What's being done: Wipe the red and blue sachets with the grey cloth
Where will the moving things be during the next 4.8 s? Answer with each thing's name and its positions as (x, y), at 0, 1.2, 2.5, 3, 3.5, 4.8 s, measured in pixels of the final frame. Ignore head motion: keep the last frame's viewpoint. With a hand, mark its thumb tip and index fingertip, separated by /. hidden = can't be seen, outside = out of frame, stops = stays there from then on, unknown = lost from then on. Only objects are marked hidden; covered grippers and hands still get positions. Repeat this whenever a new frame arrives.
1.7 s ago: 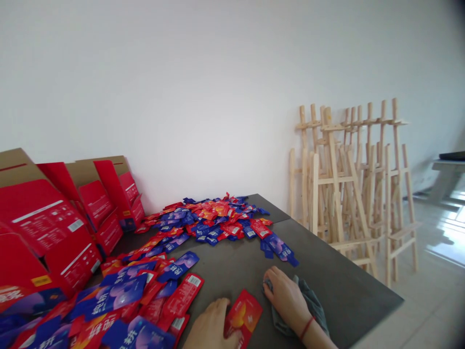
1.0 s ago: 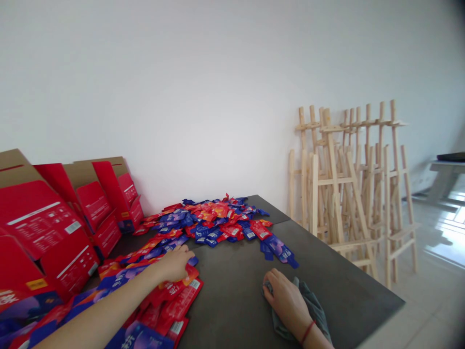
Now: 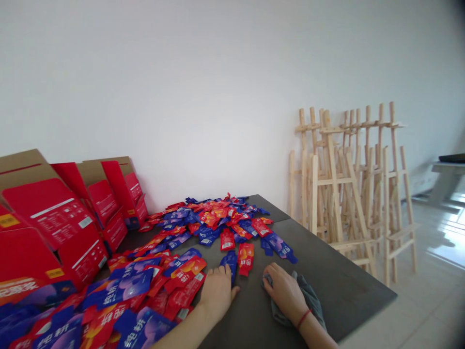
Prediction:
grey cloth: (298, 301) (295, 312) (294, 305) (293, 314) (303, 317) (297, 309)
blue sachet: (229, 266) hidden (244, 308) (237, 308) (248, 306) (222, 304)
blue sachet: hidden (236, 284) (252, 266) stops
right hand: (267, 278)/(265, 279) (249, 306)/(242, 288) (255, 285)/(253, 283) (251, 315)/(243, 309) (271, 298)/(266, 296) (264, 281)/(266, 274)

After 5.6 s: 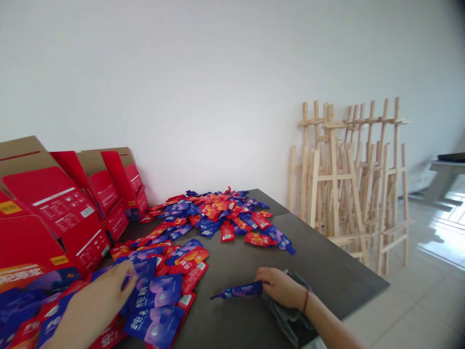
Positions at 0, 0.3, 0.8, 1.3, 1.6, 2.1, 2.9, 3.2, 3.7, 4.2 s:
grey cloth: (289, 310) (290, 309) (285, 296) (291, 290) (281, 295) (286, 290) (285, 300) (291, 299) (284, 296) (289, 291)
blue sachet: (241, 290) (242, 288) (238, 279) (245, 280) (235, 287) (239, 286) (242, 278) (241, 280) (240, 279) (243, 267)
left hand: (148, 279)/(149, 277) (223, 298)/(224, 298) (229, 293)/(228, 288) (224, 293)/(228, 290) (227, 293)/(230, 293) (226, 293)/(229, 292) (230, 286)/(228, 291) (226, 289)/(228, 290) (230, 287)/(227, 290) (222, 279)/(226, 284)
right hand: (262, 287)/(254, 292) (263, 279)/(259, 283) (245, 285)/(240, 282) (266, 267)/(263, 268) (240, 277)/(236, 278) (246, 269)/(243, 269) (237, 295)/(232, 292) (254, 282)/(248, 281) (237, 294)/(232, 288) (274, 257)/(271, 257)

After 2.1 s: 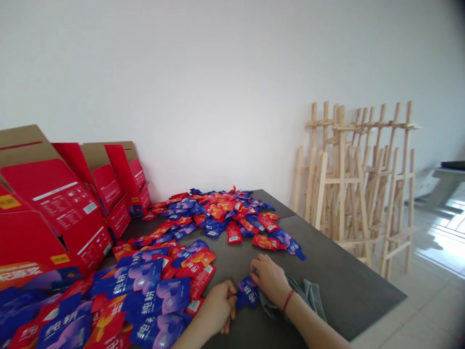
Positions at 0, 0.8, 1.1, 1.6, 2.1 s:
grey cloth: (298, 298) (298, 309) (304, 308) (297, 305) (301, 299)
blue sachet: (248, 292) (251, 283) (251, 285) (249, 285) (254, 273)
left hand: (234, 298)/(237, 297) (238, 291)/(236, 296) (234, 294)/(236, 295) (238, 292)/(235, 295) (231, 284)/(235, 290)
right hand: (254, 273)/(252, 273) (246, 301)/(240, 298) (263, 288)/(257, 286) (246, 300)/(241, 294) (285, 262)/(281, 262)

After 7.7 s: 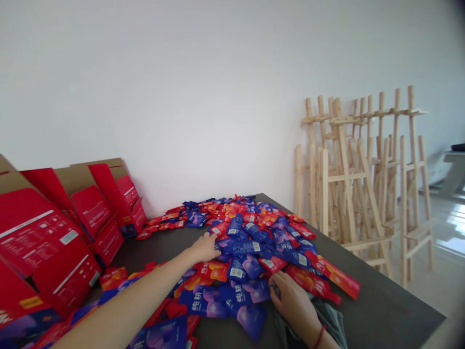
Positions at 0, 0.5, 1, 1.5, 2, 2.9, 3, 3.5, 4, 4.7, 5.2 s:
grey cloth: (316, 322) (315, 321) (317, 339) (306, 335) (307, 337) (319, 340) (320, 347) (317, 338) (319, 340) (317, 337) outside
blue sachet: (243, 295) (243, 295) (233, 320) (245, 287) (243, 290) (243, 290) (243, 290) (243, 290) (243, 290) (254, 307) outside
red sachet: hidden (203, 290) (200, 287) (265, 342) outside (257, 339) (255, 340) (196, 331) (129, 309) stops
left hand: (223, 258)/(218, 243) (205, 324)/(209, 286) (197, 292)/(196, 292) outside outside outside outside (176, 321)/(174, 323) (112, 282)/(106, 289) (226, 321)/(234, 322) outside
right hand: (275, 289)/(270, 288) (274, 287)/(269, 287) outside (268, 295)/(263, 288) (291, 327)/(278, 304) (279, 325)/(266, 306) (274, 331)/(260, 311) (278, 330)/(262, 313) (277, 332)/(261, 311) (284, 331)/(271, 313) outside/(247, 332)

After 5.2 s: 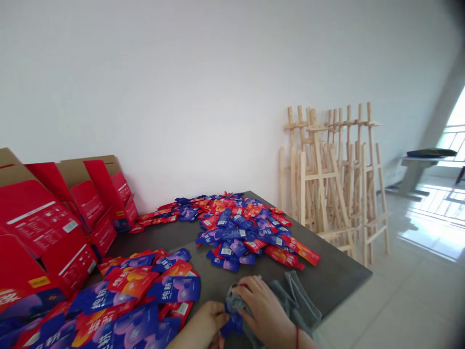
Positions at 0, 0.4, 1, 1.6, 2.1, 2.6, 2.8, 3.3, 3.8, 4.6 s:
grey cloth: (283, 302) (285, 293) (285, 304) (292, 299) (280, 304) (289, 298) (284, 302) (282, 301) stops
blue sachet: (232, 318) (242, 309) (239, 301) (242, 302) (235, 309) (241, 303) (236, 305) (237, 303) (238, 303) (241, 303)
left hand: (236, 313)/(233, 327) (234, 316)/(230, 324) (232, 320)/(230, 318) (229, 323)/(231, 319) (229, 332)/(232, 321) (231, 325)/(231, 318) (232, 325)/(232, 318) (225, 317)/(232, 309) (215, 319)/(228, 320) (224, 315)/(226, 325)
right hand: (242, 305)/(233, 293) (259, 286)/(250, 280) (249, 324)/(235, 322) (271, 295)/(256, 286) (244, 314)/(225, 308) (264, 291)/(251, 283) (252, 305)/(237, 297) (259, 296)/(244, 290) (259, 303)/(242, 296) (259, 288)/(246, 284)

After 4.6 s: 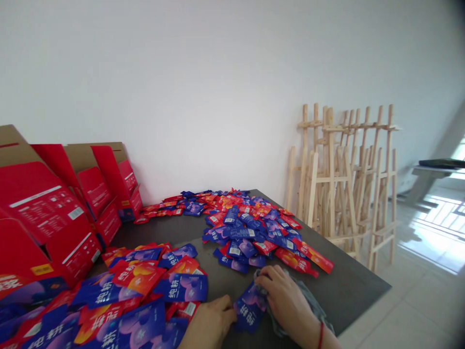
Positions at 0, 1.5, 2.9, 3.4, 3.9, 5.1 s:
grey cloth: (296, 305) (300, 300) (295, 293) (293, 296) (296, 310) (305, 300)
blue sachet: (251, 306) (125, 317) stops
blue sachet: hidden (233, 262) (253, 290) (249, 281) (246, 309) (256, 300)
left hand: (232, 317)/(234, 328) (118, 279)/(139, 269) (229, 299)/(235, 300) (232, 292)/(237, 299) (242, 309)/(239, 310) (229, 309)/(234, 298)
right hand: (270, 292)/(255, 286) (278, 287)/(262, 278) (284, 279)/(271, 263) (287, 284)/(273, 267) (257, 311)/(241, 305) (283, 286)/(274, 284)

